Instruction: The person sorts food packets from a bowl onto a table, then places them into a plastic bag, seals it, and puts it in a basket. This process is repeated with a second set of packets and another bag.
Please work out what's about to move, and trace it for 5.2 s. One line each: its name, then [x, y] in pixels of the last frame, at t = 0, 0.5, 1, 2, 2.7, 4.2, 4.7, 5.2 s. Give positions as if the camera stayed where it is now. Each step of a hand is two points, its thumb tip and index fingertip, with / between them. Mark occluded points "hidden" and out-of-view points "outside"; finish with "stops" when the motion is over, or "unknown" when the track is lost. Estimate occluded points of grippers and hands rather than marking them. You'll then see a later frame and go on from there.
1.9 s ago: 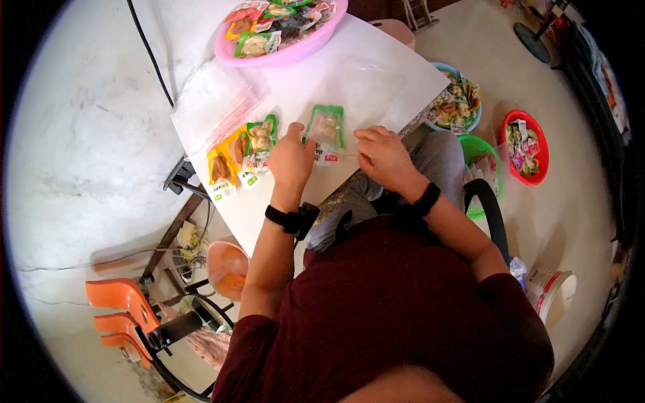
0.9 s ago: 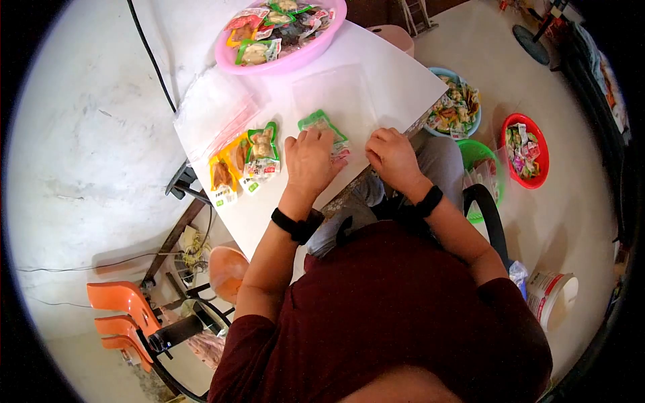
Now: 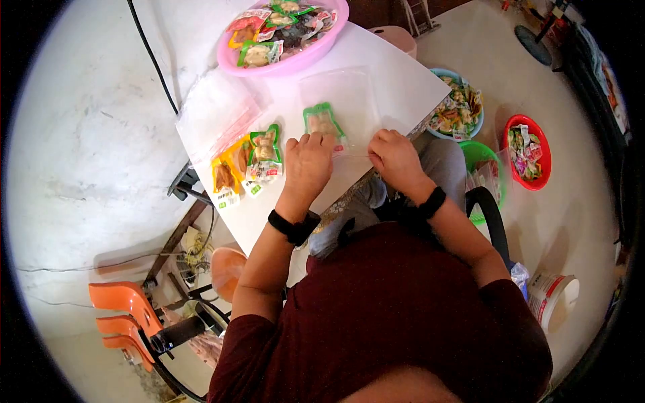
clear zip bag: [340, 111] [342, 108] [345, 104] [349, 106] [349, 104] [344, 101] [347, 100] [350, 99]
green food packet: [324, 126] [320, 99] [330, 85] stops
green food packet: [264, 152] [264, 152] [264, 152] [332, 167] [365, 89] [364, 86] [364, 86] hidden
yellow food packet: [243, 162] [243, 162] [243, 162] [243, 162] [243, 162] [337, 156] [350, 118] [363, 93]
left hand: [328, 159]/[327, 144] [332, 120]/[329, 121] [325, 133]/[306, 119] [312, 173]/[314, 169] [358, 129]/[361, 122] [327, 168]/[329, 153] [345, 129]/[345, 117] [356, 114]/[351, 90]
right hand: [372, 154]/[376, 153] [371, 156]/[374, 153] [371, 157]/[372, 152] [373, 147]/[373, 144] [376, 157]/[375, 152] [373, 140]/[372, 135] [372, 141]/[368, 134] [369, 145]/[367, 139]

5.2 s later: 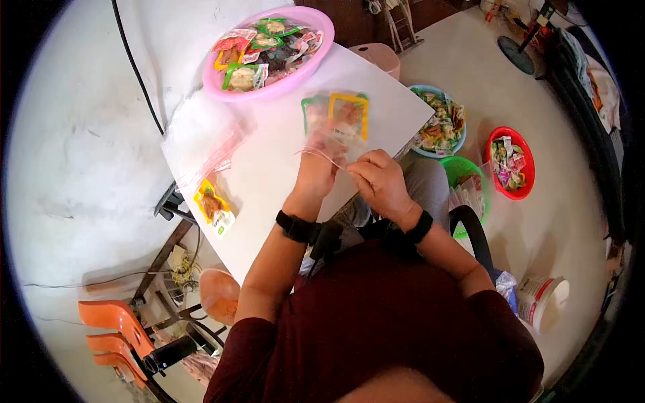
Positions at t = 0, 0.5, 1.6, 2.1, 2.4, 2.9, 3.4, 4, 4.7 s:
yellow food packet: [348, 121] [354, 110] stops
yellow food packet: [214, 208] [214, 208] [229, 194] [326, 179] [331, 155] [332, 148] [329, 116] stops
left hand: [341, 143]/[335, 118] [351, 135]/[353, 119] [227, 206]/[222, 204] [306, 191]/[312, 180] [314, 173]/[320, 161] [318, 169]/[323, 154] [331, 149]/[329, 129] [322, 158]/[322, 145] [287, 165]/[291, 156]
right hand: [353, 175]/[351, 169] [362, 171]/[359, 166] [361, 162]/[363, 160] [360, 153]/[361, 150] [366, 145]/[366, 140] [365, 158]/[361, 148] [357, 167]/[351, 159] [356, 173]/[353, 164] [359, 173]/[355, 164]

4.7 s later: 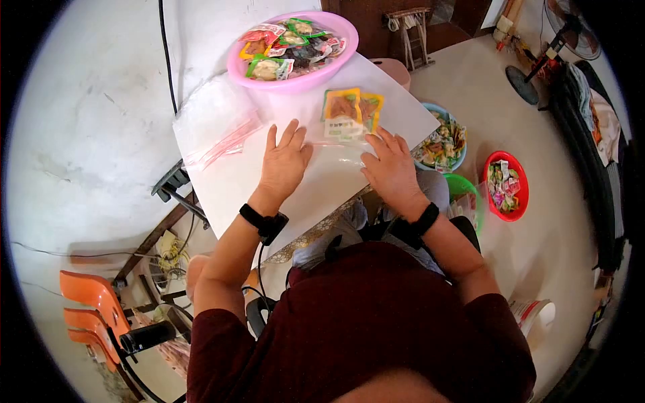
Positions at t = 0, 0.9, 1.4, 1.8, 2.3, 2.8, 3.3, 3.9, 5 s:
clear zip bag: [344, 129] [335, 132] [323, 139] [327, 154] [320, 149] [309, 143] [310, 150] [308, 147] [408, 146]
yellow food packet: [370, 111] [356, 136] [349, 139] [353, 156] [343, 151] [340, 148] [341, 150] [340, 149] [412, 150]
yellow food packet: [343, 112] [324, 136] [314, 140] [317, 159] [307, 154] [302, 150] [305, 154] [301, 150] [381, 146]
left hand: [302, 153]/[307, 145] [283, 130]/[271, 125] [273, 134]/[256, 133] [272, 138]/[269, 124] [263, 130]/[261, 126] [254, 115]/[243, 88] [319, 123]/[310, 120] [252, 124]/[253, 123] [309, 117]/[314, 102]
right hand: [369, 167]/[367, 158] [389, 115]/[396, 108] [385, 115]/[396, 110] [390, 116]/[399, 112] [378, 120]/[374, 116] [354, 105]/[349, 109] [354, 112]/[353, 114] [356, 111]/[354, 113] [427, 117]/[431, 112]

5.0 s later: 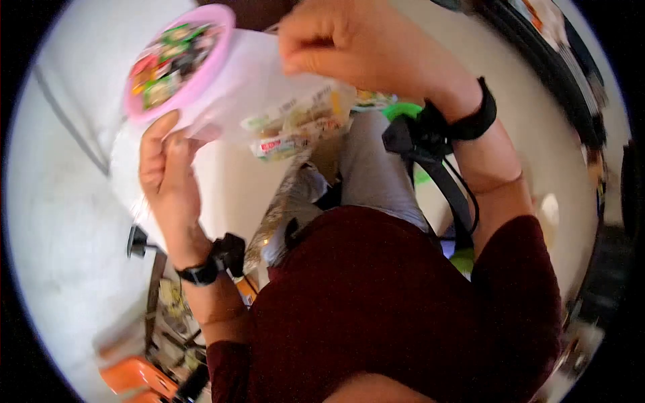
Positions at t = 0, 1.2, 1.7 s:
clear zip bag: [282, 113] [435, 98] [407, 122]
left hand: [177, 136]/[179, 115] [281, 173]/[262, 147] [288, 168]/[265, 145]
right hand: [286, 67]/[298, 56] [442, 86]/[441, 93] [408, 126]/[407, 130]

